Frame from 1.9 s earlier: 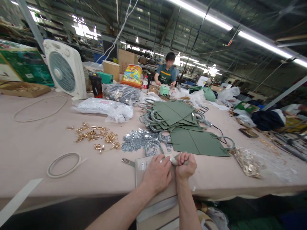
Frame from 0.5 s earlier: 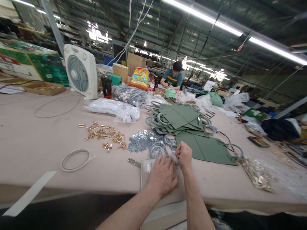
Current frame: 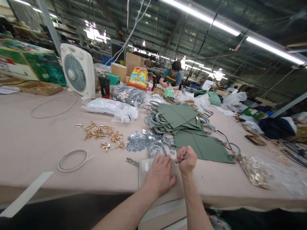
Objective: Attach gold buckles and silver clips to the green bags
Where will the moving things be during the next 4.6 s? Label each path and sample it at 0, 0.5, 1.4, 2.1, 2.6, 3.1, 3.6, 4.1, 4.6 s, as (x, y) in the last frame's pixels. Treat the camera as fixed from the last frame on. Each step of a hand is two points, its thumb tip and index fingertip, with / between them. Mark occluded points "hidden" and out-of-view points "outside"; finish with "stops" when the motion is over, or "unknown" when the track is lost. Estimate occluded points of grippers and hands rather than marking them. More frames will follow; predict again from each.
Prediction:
grey wrapped pressing tool: (180, 159) (178, 160) (180, 169) (175, 164) (173, 167) (168, 165) (165, 162) (166, 156) (168, 161)
left hand: (177, 176)/(173, 161) (178, 176)/(174, 161) (159, 169)/(163, 164) (160, 167)/(161, 165) (160, 167)/(161, 165) (160, 168)/(161, 166) (159, 168)/(159, 164) (160, 168)/(160, 167) (161, 171)/(160, 166)
right hand: (190, 148)/(185, 156) (187, 149)/(183, 157) (190, 160)/(184, 166) (186, 153)/(180, 160) (189, 160)/(178, 165) (180, 158)/(173, 163) (174, 151)/(168, 159) (170, 140)/(167, 148) (176, 150)/(171, 158)

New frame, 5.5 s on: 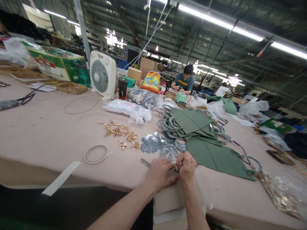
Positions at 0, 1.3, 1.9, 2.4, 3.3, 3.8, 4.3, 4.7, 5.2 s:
beige-lined bag panel with metal clips: (176, 201) (176, 201) (178, 199) (177, 200) (177, 201) (178, 210) (177, 209) (178, 207) (180, 205)
grey wrapped pressing tool: (179, 166) (175, 168) (176, 162) (177, 165) (186, 173) (192, 179) (190, 182) (169, 177) (168, 176)
left hand: (178, 177)/(178, 167) (175, 177)/(174, 168) (178, 178)/(174, 166) (177, 177)/(174, 168) (179, 179)/(175, 166) (159, 172)/(165, 159) (159, 172)/(163, 163) stops
right hand: (187, 153)/(184, 163) (179, 154)/(177, 163) (178, 145)/(176, 155) (183, 153)/(181, 164) (196, 163)/(192, 172) (209, 173)/(200, 179) (203, 172)/(198, 178) (182, 168)/(175, 176) (181, 170)/(172, 175)

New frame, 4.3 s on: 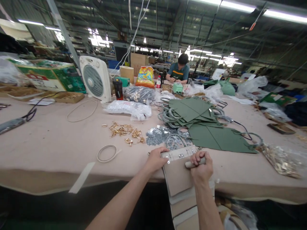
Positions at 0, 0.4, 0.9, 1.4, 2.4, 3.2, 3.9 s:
beige-lined bag panel with metal clips: (187, 188) (188, 185) (188, 184) (187, 184) (186, 184) (190, 185) (192, 182)
grey wrapped pressing tool: (195, 163) (173, 162) (170, 159) (164, 155) (160, 155) (171, 158) hidden
right hand: (206, 152)/(201, 158) (186, 152)/(180, 160) (185, 154)/(178, 160) (174, 144)/(171, 152) (173, 140)/(172, 149) (175, 149)/(174, 159) unknown

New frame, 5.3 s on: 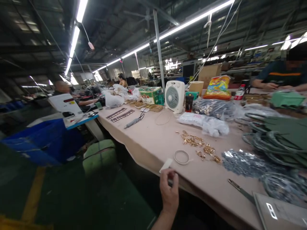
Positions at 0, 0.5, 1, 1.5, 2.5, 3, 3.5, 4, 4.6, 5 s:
beige-lined bag panel with metal clips: (285, 220) (285, 220) outside outside outside outside outside outside outside outside
strip of masking tape: (166, 166) (167, 162) (205, 177) outside (292, 229) (290, 226) (290, 229) outside (290, 223) (286, 219)
left hand: (175, 176)/(174, 173) (169, 163)/(165, 161) (209, 181)/(212, 175) (295, 228)/outside outside (294, 223)/(293, 229) (298, 228)/outside (297, 228)/outside (298, 223)/(301, 229) (297, 221)/(303, 227)

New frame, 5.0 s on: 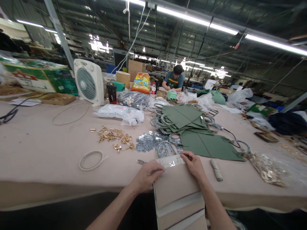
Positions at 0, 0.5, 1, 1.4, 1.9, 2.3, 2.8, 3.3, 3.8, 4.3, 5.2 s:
strip of masking tape: (160, 172) (163, 169) (161, 172) (164, 174) (162, 175) (158, 175) (161, 176) (161, 177) (161, 177) (155, 165) (158, 170)
left hand: (162, 172)/(165, 172) (161, 175)/(166, 162) (161, 177)/(166, 170) (163, 175)/(165, 178) (163, 175)/(164, 178) (161, 171)/(161, 176) (163, 173)/(164, 176) (163, 174)/(164, 177) (162, 174)/(164, 177) (158, 162)/(159, 159) (156, 175)/(162, 161)
right hand: (182, 155)/(181, 154) (168, 175)/(166, 165) (164, 176)/(160, 173) (167, 176)/(164, 176) (166, 177)/(163, 174) (165, 180)/(161, 181) (175, 161)/(174, 164) (172, 160)/(172, 165) (172, 163)/(170, 154) (173, 157)/(169, 156) (162, 174)/(160, 170)

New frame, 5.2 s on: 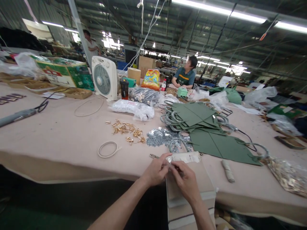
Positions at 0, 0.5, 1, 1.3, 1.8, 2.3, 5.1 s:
beige-lined bag panel with metal clips: (189, 193) (189, 193) (189, 193) (189, 193) (189, 193) (189, 193) (200, 198)
strip of masking tape: (169, 164) (172, 165) (170, 167) (164, 159) (165, 156) (165, 156) hidden
left hand: (167, 168)/(173, 156) (172, 166)/(175, 167) (172, 167)/(172, 171) (165, 155)/(165, 160) (162, 152)/(163, 154) (162, 152)/(163, 153) unknown
right hand: (173, 168)/(171, 164) (175, 167)/(173, 168) (174, 168)/(172, 171) (174, 172)/(171, 173) (170, 158)/(170, 162) (170, 158)/(169, 161) (178, 199)/(184, 176)

